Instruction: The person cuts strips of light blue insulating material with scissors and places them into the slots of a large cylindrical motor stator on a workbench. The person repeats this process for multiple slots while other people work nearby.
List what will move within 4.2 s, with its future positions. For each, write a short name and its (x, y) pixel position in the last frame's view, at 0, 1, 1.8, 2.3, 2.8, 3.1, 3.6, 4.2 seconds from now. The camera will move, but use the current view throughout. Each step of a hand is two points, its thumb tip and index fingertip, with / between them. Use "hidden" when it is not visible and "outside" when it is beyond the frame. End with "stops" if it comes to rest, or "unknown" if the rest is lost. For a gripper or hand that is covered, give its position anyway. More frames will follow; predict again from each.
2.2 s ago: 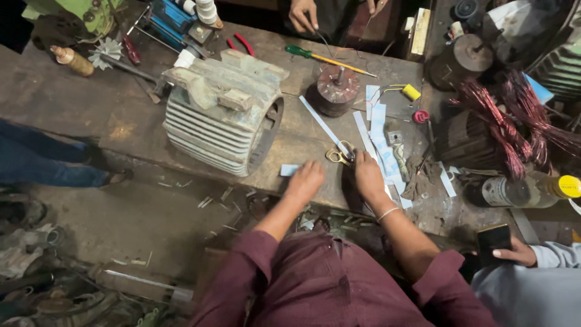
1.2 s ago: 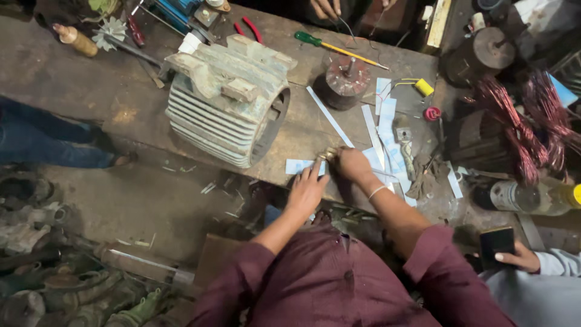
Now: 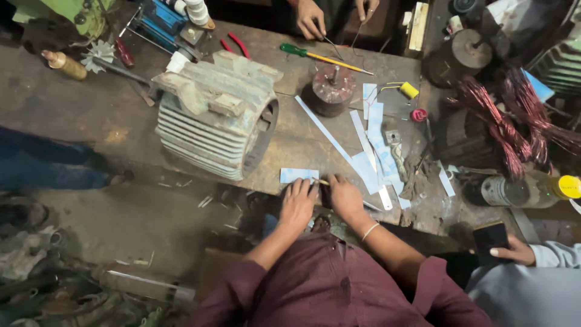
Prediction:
brass-handled scissors: (340, 189) (346, 173) stops
light blue insulation piece: (300, 176) (292, 176) (263, 143) (259, 143) (262, 149) (257, 147) hidden hidden
left hand: (314, 199)/(315, 185) (303, 181)/(307, 173) (243, 195)/(241, 188) (228, 200)/(226, 193) (218, 197)/(217, 192) (213, 196)/(212, 191) (165, 138)/(174, 134) (186, 141)/(193, 140)
right hand: (334, 190)/(332, 179) (338, 173)/(345, 159) (257, 143)/(258, 135) (257, 151)/(261, 133) (260, 155)/(261, 143) (251, 151)/(252, 139) (253, 153)/(252, 142) (251, 165)/(247, 155)

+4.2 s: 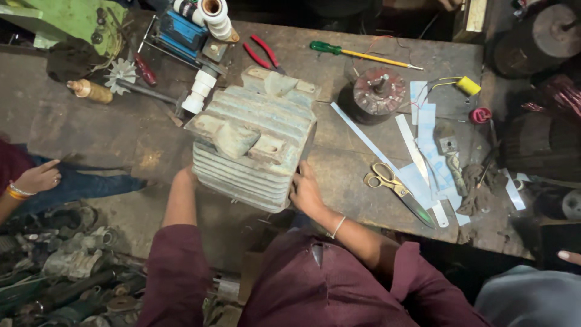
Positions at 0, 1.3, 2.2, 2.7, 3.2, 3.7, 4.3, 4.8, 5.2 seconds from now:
light blue insulation piece: (427, 123) (439, 158) (386, 238) (382, 278) (377, 255) (381, 261) (378, 271) (382, 227) (347, 192)
left hand: (220, 157)/(228, 154) (313, 251)/(313, 242) (375, 242)/(376, 236) (379, 265)/(376, 260) (377, 266)/(373, 248) (373, 263)/(377, 256) (383, 271)/(382, 259) (375, 234)/(376, 231) (369, 210)/(366, 201)
right hand: (293, 184)/(287, 173) (433, 161)/(432, 153) (391, 249)/(396, 240) (391, 267)/(393, 256) (387, 259)/(391, 245) (395, 278)/(394, 266) (394, 253)/(395, 247) (389, 230)/(395, 226) (392, 190)/(398, 176)

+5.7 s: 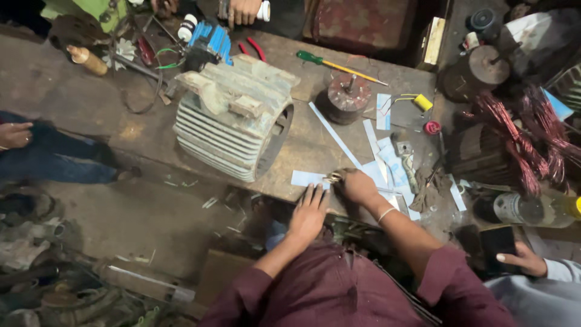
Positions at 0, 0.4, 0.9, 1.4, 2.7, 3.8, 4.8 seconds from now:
brass-handled scissors: (352, 183) (352, 171) (369, 188) (360, 184) (363, 176) stops
light blue insulation piece: (310, 180) (310, 180) (335, 183) (308, 178) (330, 177) (281, 150) hidden
left hand: (321, 206)/(326, 187) (324, 197)/(331, 188) (334, 193)/(328, 183) (328, 188)/(329, 184) (317, 179)/(321, 171) (251, 202)/(250, 197) (176, 134)/(177, 131)
right hand: (338, 179)/(338, 172) (341, 171)/(344, 166) (345, 186)/(346, 180) (350, 181)/(357, 176) (332, 192)/(340, 169) (272, 147)/(274, 136) (272, 148)/(272, 137)

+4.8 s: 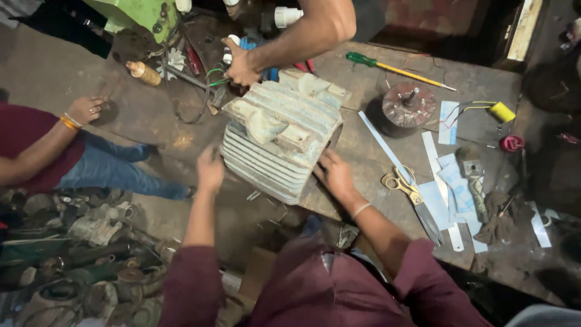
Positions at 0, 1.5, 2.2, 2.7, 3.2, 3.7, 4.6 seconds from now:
light blue insulation piece: (451, 172) (459, 172) (365, 262) (368, 271) (389, 289) (392, 284) (383, 263)
left hand: (220, 151)/(221, 147) (184, 197)/(194, 191) (363, 254)/(367, 244) (372, 250)/(374, 242) (384, 261)/(376, 253) (380, 258)/(374, 251) (378, 249)/(381, 243)
right hand: (315, 165)/(316, 153) (460, 176)/(462, 167) (378, 274)/(376, 262) (383, 257)/(390, 251) (392, 265)/(396, 257) stops

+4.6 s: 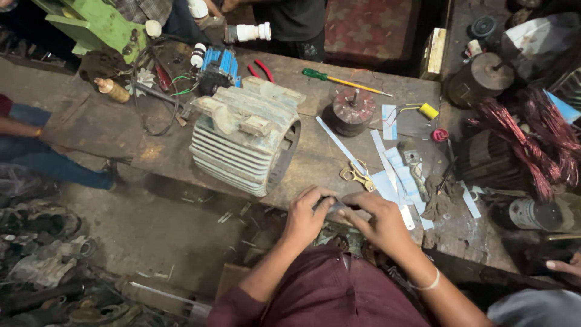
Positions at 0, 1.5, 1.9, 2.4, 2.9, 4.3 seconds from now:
brass-handled scissors: (367, 183) (367, 177) (364, 178) (368, 176) (380, 192) (366, 190)
light blue insulation piece: (335, 207) (334, 183) (330, 181) (323, 182) (342, 184) (326, 183)
left hand: (331, 199)/(333, 193) (343, 202)/(342, 198) (337, 202)/(339, 191) (339, 195)/(346, 188) (342, 190)/(333, 184) (334, 211)/(341, 192)
right hand: (345, 212)/(346, 202) (361, 179)/(366, 167) (352, 180)/(353, 174) (357, 178)/(362, 176) (354, 188)/(357, 187) (354, 183)/(352, 175)

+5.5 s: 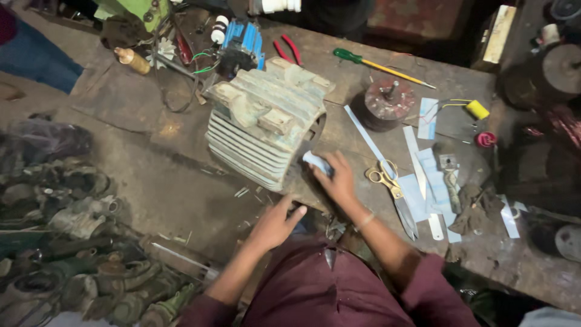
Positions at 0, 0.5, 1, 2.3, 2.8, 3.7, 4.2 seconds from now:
light blue insulation piece: (317, 163) (307, 151) (303, 151) hidden hidden hidden hidden
light blue insulation piece: (413, 196) (413, 196) (413, 196) (413, 196) (411, 187) (349, 222) (359, 245)
left hand: (305, 208)/(297, 192) (276, 215)/(272, 205) (260, 203)/(257, 194) (233, 141)/(234, 144) (216, 117)/(224, 115) (344, 211)/(346, 202) (363, 236)/(361, 218)
right hand: (314, 169)/(316, 155) (301, 149)/(306, 135) (299, 155)/(303, 145) (333, 165)/(330, 154) (411, 180)/(406, 160) (368, 221)/(373, 198) (388, 238)/(383, 225)

